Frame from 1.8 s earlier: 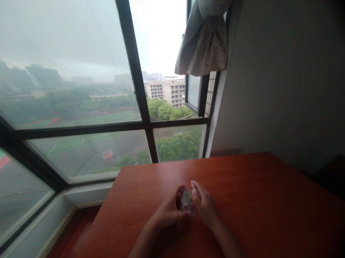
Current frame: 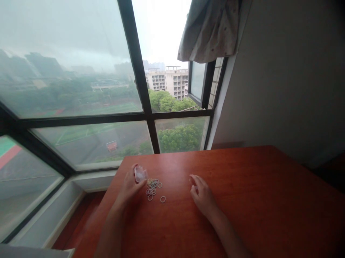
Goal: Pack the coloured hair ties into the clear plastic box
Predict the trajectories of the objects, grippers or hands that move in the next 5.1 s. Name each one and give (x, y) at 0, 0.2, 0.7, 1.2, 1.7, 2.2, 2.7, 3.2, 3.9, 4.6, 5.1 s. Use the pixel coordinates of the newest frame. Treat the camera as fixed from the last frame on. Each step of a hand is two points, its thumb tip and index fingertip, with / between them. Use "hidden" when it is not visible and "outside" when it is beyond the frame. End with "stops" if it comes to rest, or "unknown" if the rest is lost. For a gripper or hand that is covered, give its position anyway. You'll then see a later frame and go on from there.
clear plastic box: (140, 174) (150, 177) (145, 175) (157, 176) (153, 170) stops
clear plastic box lid: (193, 188) (193, 187) (194, 187) (188, 192) (177, 186) (166, 181) stops
left hand: (145, 178)/(138, 164) (152, 178)/(145, 166) (149, 175)/(141, 166) (160, 176)/(154, 168) (157, 173)/(150, 163) (146, 171)/(146, 164) (180, 185)/(182, 189) (191, 196)/(195, 194) stops

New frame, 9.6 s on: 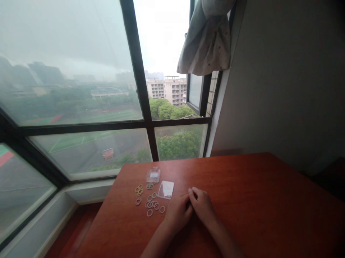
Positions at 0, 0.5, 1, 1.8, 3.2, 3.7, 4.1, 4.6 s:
clear plastic box: (154, 176) (154, 176) (154, 176) (137, 176) (169, 179) stops
clear plastic box lid: (166, 190) (166, 190) (166, 190) (184, 185) (190, 182) stops
bunch of coloured hair ties: (150, 200) (150, 200) (150, 200) (150, 200) (150, 200) (160, 204) (175, 208) (168, 212)
left hand: (191, 204)/(196, 202) (188, 202)/(191, 203) (145, 182)/(148, 178) (133, 183)/(133, 182) (160, 184)/(160, 178) (154, 200)/(154, 198) (171, 204)/(176, 199) (158, 205)/(162, 201)
right hand: (190, 190)/(192, 201) (189, 191)/(191, 202) (174, 205)/(170, 195) (187, 194)/(186, 195) (187, 191)/(184, 183) (184, 201)/(181, 203) (186, 200)/(181, 195) (176, 211)/(171, 204)

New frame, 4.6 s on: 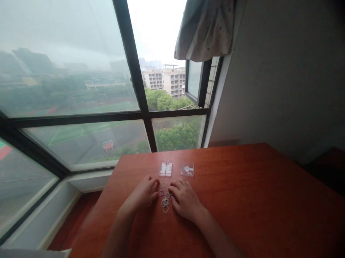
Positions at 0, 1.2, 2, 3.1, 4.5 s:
clear plastic box: (166, 168) (166, 168) (171, 174) (171, 177) (171, 177)
clear plastic box lid: (187, 169) (188, 170) (184, 174) (184, 177) (185, 177)
bunch of coloured hair ties: (164, 199) (176, 200) (176, 200) (176, 200) (177, 207)
left hand: (156, 192)/(159, 189) (166, 183)/(168, 183) (169, 183)/(172, 181) (166, 186)/(170, 186) (168, 201)/(171, 204)
right hand: (173, 197)/(168, 192) (188, 181)/(184, 175) (189, 183)/(183, 180) (190, 185)/(186, 186) (186, 191)/(184, 195)

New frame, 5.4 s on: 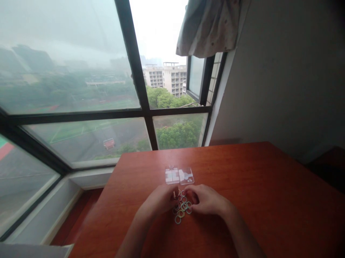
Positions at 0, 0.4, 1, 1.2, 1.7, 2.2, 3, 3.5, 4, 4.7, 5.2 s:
left hand: (174, 202)/(176, 200) (172, 199)/(175, 195) (173, 193)/(177, 194) (173, 195)/(176, 197) (171, 198)/(174, 198) (174, 208)/(175, 199) (167, 179)/(168, 179) (170, 179)/(171, 175) (171, 180)/(173, 175) (169, 177)/(169, 170) (171, 177)/(171, 171)
right hand: (192, 209)/(187, 200) (191, 207)/(185, 200) (184, 210)/(181, 205) (181, 220)/(177, 216) (191, 200)/(187, 199) (192, 203)/(188, 200) (194, 187)/(192, 188) (194, 185)/(191, 185) (195, 185)/(192, 185) (193, 189)/(191, 191) (193, 189)/(191, 190)

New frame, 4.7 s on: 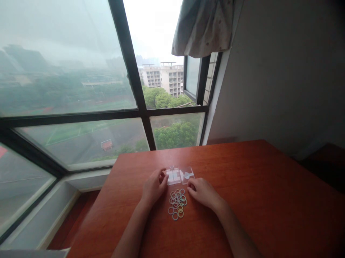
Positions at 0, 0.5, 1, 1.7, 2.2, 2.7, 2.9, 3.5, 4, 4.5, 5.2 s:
single pale hair tie: hidden hidden hidden hidden (177, 192) (175, 194) (174, 194) (178, 182) (179, 181) (169, 171) (171, 171)
left hand: (166, 177)/(166, 170) (168, 177)/(169, 171) (166, 175)/(166, 174) (166, 175)/(167, 179) (166, 176)/(167, 179) (166, 176)/(167, 179) (166, 176)/(167, 179) (174, 180)/(176, 181) (176, 182)/(177, 185) (166, 172)/(167, 174) (164, 175)/(166, 174)
right hand: (190, 188)/(189, 191) (190, 188)/(188, 189) (190, 188)/(187, 190) (187, 193)/(186, 195) (176, 197)/(175, 194) (176, 197)/(174, 196) (176, 198)/(174, 198) (181, 183)/(181, 185) (182, 182)/(181, 184) (181, 186)/(180, 188) (178, 195)/(177, 196)

